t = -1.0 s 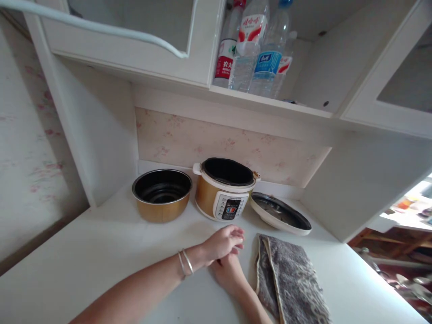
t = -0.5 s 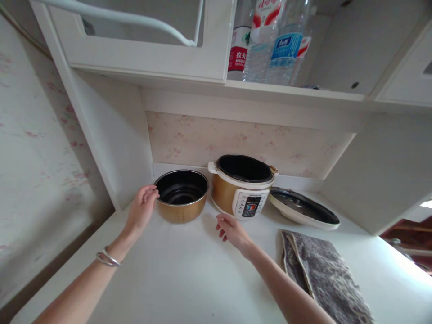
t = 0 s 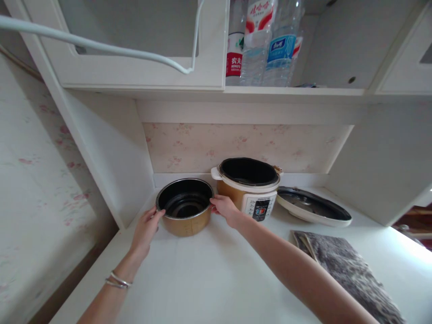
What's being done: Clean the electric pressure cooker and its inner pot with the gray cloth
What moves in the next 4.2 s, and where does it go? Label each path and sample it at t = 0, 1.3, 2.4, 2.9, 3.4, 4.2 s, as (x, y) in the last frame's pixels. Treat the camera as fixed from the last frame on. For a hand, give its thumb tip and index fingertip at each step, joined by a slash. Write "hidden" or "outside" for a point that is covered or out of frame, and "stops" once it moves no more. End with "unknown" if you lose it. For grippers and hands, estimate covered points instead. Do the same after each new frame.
gold inner pot with black interior: (185, 206) (253, 156) (247, 171) stops
white and brown cooker lid: (313, 207) (313, 207) (313, 207) (309, 202) (306, 199) (312, 195)
left hand: (165, 210)/(162, 207) (234, 148)/(230, 151) (216, 182)/(218, 175) (217, 180)/(217, 177) (215, 179)/(215, 177) (212, 181)/(215, 177)
right hand: (210, 201)/(209, 203) (287, 151)/(287, 151) (291, 226)/(298, 237) unknown

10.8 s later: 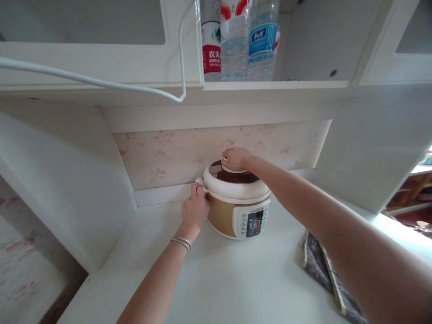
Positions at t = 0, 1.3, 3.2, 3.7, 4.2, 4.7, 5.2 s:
gray cloth: (327, 273) (352, 262) (241, 140) (243, 159) (253, 172) (239, 178) (224, 162)
right hand: (223, 161)/(226, 160) (343, 298)/(334, 258) (241, 129)/(241, 132) (231, 151)/(232, 157) (244, 157)/(243, 152) (218, 176)/(212, 176) (198, 160)/(202, 158)

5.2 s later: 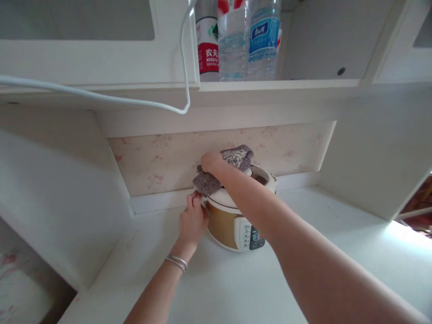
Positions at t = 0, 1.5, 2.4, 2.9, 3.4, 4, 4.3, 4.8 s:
gray cloth: (224, 167) (230, 171) (214, 144) (217, 158) (220, 173) (254, 192) (262, 215) (264, 219)
left hand: (201, 206)/(200, 197) (238, 159)/(234, 155) (222, 126)/(213, 123) unknown
right hand: (196, 165)/(201, 163) (297, 245)/(292, 253) (286, 255)/(283, 265) (288, 259)/(285, 270) (286, 261)/(282, 270) (284, 263)/(280, 271) stops

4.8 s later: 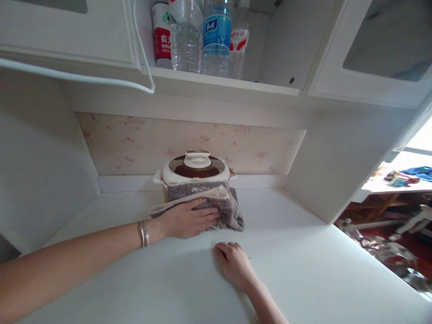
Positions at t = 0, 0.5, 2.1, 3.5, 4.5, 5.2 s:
gray cloth: (206, 205) (179, 195) hidden (227, 202) (277, 251) (302, 282)
left hand: (205, 229)/(219, 224) (183, 204)/(178, 186) unknown
right hand: (218, 248)/(216, 253) (218, 247)/(216, 255) (220, 254)/(218, 262) (221, 251)/(216, 257) (225, 246)/(221, 249) (261, 264)/(259, 250)

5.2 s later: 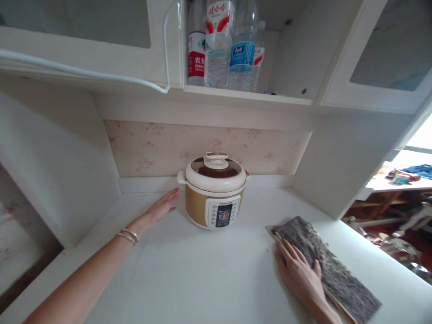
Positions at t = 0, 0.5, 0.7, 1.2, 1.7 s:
gold and white electric pressure cooker: (214, 199) (224, 197) (235, 197) (263, 196) (262, 198)
left hand: (179, 193)/(180, 189) (205, 190)/(203, 186) (219, 192)/(216, 187) (248, 191)/(237, 183) (209, 241)/(208, 252)
right hand: (280, 254)/(275, 243) (291, 283)/(288, 264) (291, 282)/(287, 265) (291, 287)/(284, 269) (250, 265)/(244, 256)

